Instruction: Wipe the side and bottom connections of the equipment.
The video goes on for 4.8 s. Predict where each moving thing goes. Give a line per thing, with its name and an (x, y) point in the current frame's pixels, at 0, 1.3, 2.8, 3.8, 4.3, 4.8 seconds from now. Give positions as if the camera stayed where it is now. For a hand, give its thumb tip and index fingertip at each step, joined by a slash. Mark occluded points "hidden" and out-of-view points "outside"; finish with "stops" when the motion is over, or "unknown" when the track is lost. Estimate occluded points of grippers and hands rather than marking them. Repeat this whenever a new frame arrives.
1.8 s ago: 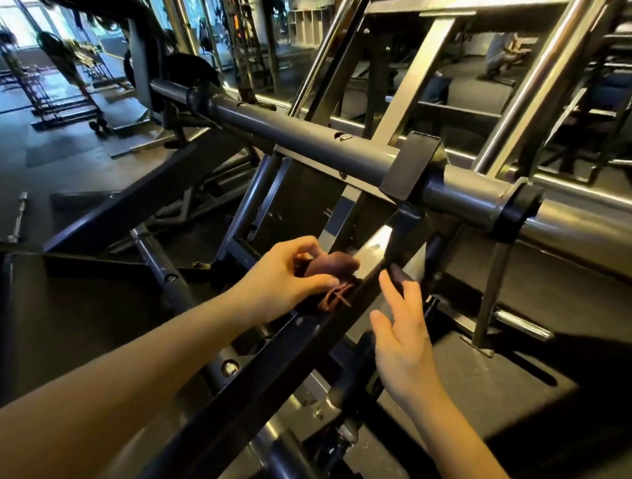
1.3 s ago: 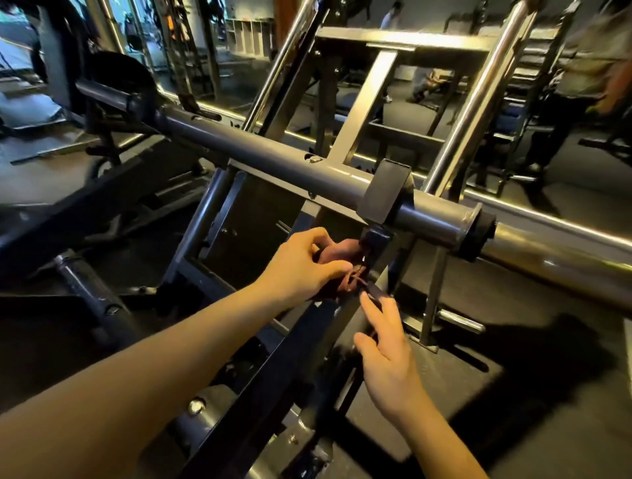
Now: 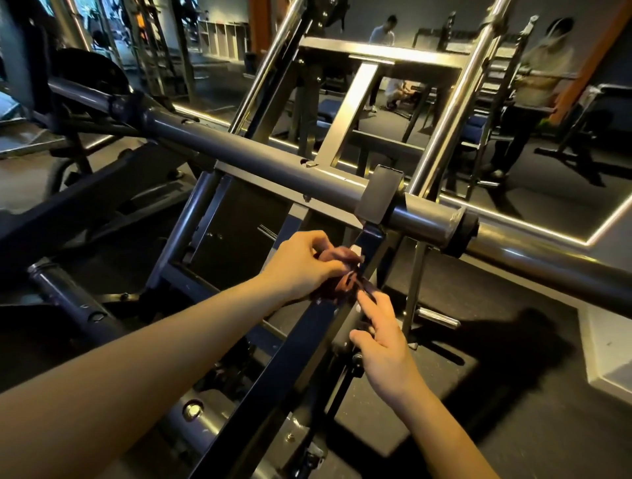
dark red cleaning cloth: (342, 269) (137, 355) (159, 383) (103, 321) (74, 293) (83, 296)
left hand: (346, 263)/(338, 256) (141, 355)/(132, 312) (104, 336)/(100, 334) (66, 304)/(91, 327) (76, 306)/(88, 326) (77, 306)/(92, 325)
right hand: (354, 326)/(354, 283) (134, 346)/(130, 333) (151, 376)/(149, 368) (96, 318)/(97, 310) (63, 290)/(77, 283) (73, 290)/(83, 289)

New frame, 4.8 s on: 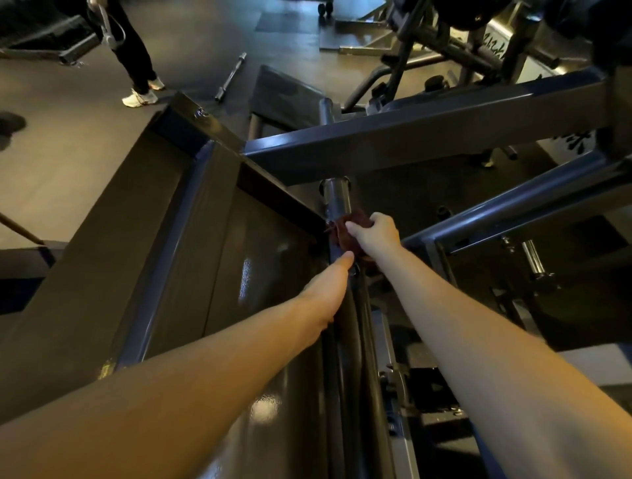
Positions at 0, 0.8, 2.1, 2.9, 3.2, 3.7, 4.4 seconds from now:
dark red cleaning cloth: (350, 232) (372, 270) (387, 429) outside outside outside (404, 432)
left hand: (350, 257)/(343, 278) (360, 259)/(346, 280) (377, 365)/(339, 291) (385, 362)/(350, 307) (386, 359)/(350, 306) (389, 355)/(350, 305) (388, 352)/(345, 294)
right hand: (347, 221)/(354, 223) (366, 276)/(359, 277) (397, 455)/(381, 434) outside outside outside (399, 432)/(397, 409)

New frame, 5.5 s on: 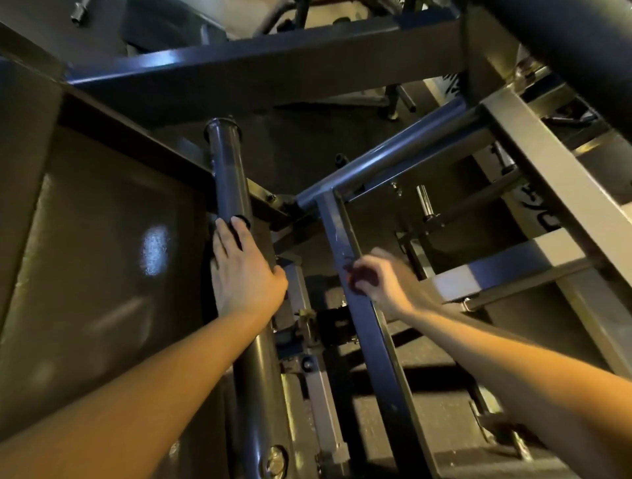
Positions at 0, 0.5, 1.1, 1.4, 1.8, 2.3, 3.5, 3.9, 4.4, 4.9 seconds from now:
dark red cleaning cloth: (361, 278) (333, 235) (329, 233) (340, 264) (317, 202) (323, 223) (330, 255) (335, 280) (354, 312) (389, 319)
left hand: (278, 265)/(234, 214) (274, 246)/(235, 195) (273, 244)/(236, 195) (275, 244)/(235, 194) (274, 242)/(237, 194) (274, 241)/(235, 194) (274, 241)/(235, 194) (274, 242)/(236, 196) (280, 243)/(258, 198) (383, 325)/(379, 308)
right hand: (356, 284)/(352, 264) (340, 253)/(328, 239) (336, 248)/(326, 240) (346, 288)/(337, 276) (325, 217)/(313, 208) (339, 237)/(326, 227) (344, 274)/(336, 265) (352, 294)/(341, 287) (362, 314)/(352, 302) (386, 299)/(382, 300)

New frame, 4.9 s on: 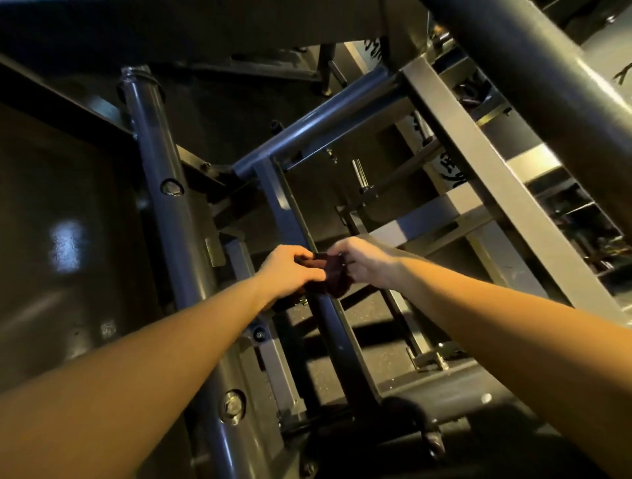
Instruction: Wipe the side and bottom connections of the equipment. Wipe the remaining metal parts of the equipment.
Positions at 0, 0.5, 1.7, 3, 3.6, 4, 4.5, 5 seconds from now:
dark red cleaning cloth: (332, 272) (308, 284) (337, 339) (350, 369) (306, 236) (332, 221) (315, 246) (314, 234)
left hand: (326, 276)/(322, 262) (298, 280)/(296, 274) (329, 325)/(325, 320) (341, 358)/(334, 357) (290, 232)/(290, 217) (291, 225)/(287, 200) (306, 262)/(288, 208) (309, 267)/(287, 208)
right hand: (328, 254)/(325, 257) (325, 247)/(331, 248) (310, 258)/(323, 259) (309, 255)/(322, 259) (299, 209)/(300, 221) (332, 205)/(332, 203) (311, 254)/(316, 237) (310, 227)/(307, 224)

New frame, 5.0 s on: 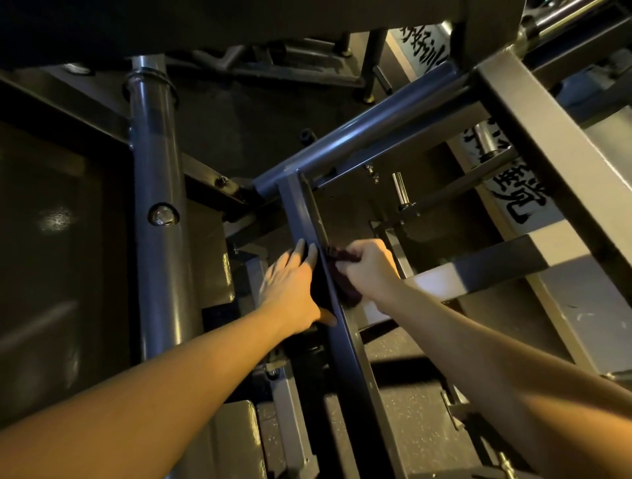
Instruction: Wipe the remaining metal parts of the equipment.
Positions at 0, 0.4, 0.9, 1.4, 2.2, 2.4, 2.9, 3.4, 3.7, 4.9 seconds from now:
dark red cleaning cloth: (343, 274) (330, 235) (316, 196) (325, 229) (308, 188) (320, 227) (342, 267) (353, 305) (402, 424) (381, 375)
left hand: (333, 317)/(312, 237) (336, 318)/(313, 237) (336, 317)/(314, 236) (337, 318)/(316, 235) (336, 319)/(314, 236) (334, 318)/(313, 237) (335, 318)/(312, 238) (335, 320)/(311, 237) (338, 319)/(313, 238) (355, 379)/(326, 283)
right hand: (338, 264)/(335, 260) (325, 225)/(322, 220) (311, 195)/(307, 187) (319, 219)/(314, 214) (309, 186)/(308, 178) (319, 225)/(309, 213) (336, 254)/(335, 251) (345, 285)/(344, 288) (385, 390)/(386, 389) (372, 357)/(372, 354)

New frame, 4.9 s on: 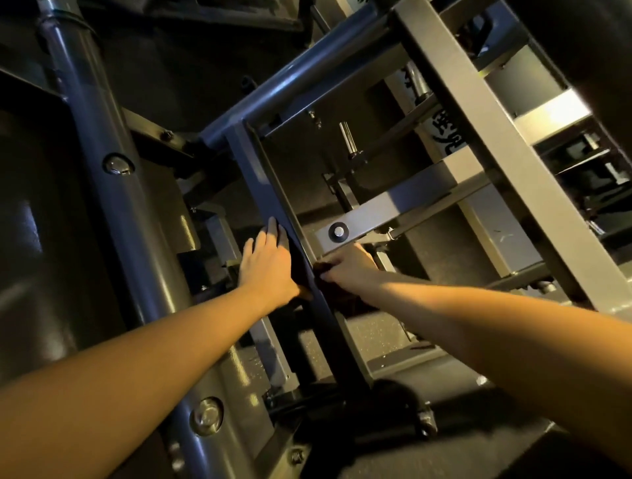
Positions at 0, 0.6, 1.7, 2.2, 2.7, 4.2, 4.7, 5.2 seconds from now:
dark red cleaning cloth: (336, 286) (354, 333) (431, 251) outside hidden (477, 397) (526, 363) (488, 363)
left hand: (316, 292)/(283, 220) (315, 294)/(282, 219) (380, 281)/(396, 236) unknown
right hand: (328, 275)/(328, 272) (340, 316)/(339, 307) (430, 221)/(439, 214) outside unknown

